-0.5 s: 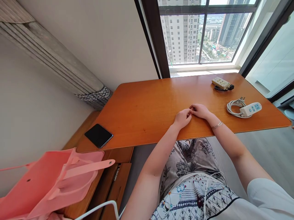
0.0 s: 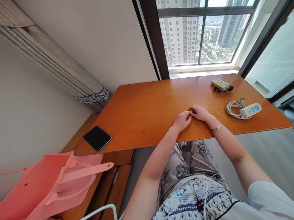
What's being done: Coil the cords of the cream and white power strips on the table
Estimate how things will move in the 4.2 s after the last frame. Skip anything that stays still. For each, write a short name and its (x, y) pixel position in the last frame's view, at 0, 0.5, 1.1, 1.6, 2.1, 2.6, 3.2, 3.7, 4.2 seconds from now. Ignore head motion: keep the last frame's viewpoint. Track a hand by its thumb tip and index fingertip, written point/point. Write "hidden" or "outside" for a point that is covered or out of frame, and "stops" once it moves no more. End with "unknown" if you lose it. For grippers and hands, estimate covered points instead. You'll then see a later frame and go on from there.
white power strip with cord: (250, 111) (250, 111) (250, 111) (250, 111) (250, 111) (250, 111) (250, 111) (251, 111) (237, 112)
left hand: (190, 117)/(193, 117) (191, 117)/(194, 117) (191, 118)/(193, 118) (192, 119)/(194, 118) (192, 119)/(194, 118) (192, 120)/(195, 118) (193, 121)/(196, 122) (193, 122)/(196, 123) (193, 122)/(197, 118)
right hand: (189, 113)/(189, 112) (190, 113)/(189, 112) (190, 114)/(189, 113) (191, 114)/(189, 113) (191, 114)/(189, 113) (191, 114)/(189, 113) (233, 109)/(240, 102) (244, 109)/(264, 107) (235, 109)/(246, 104)

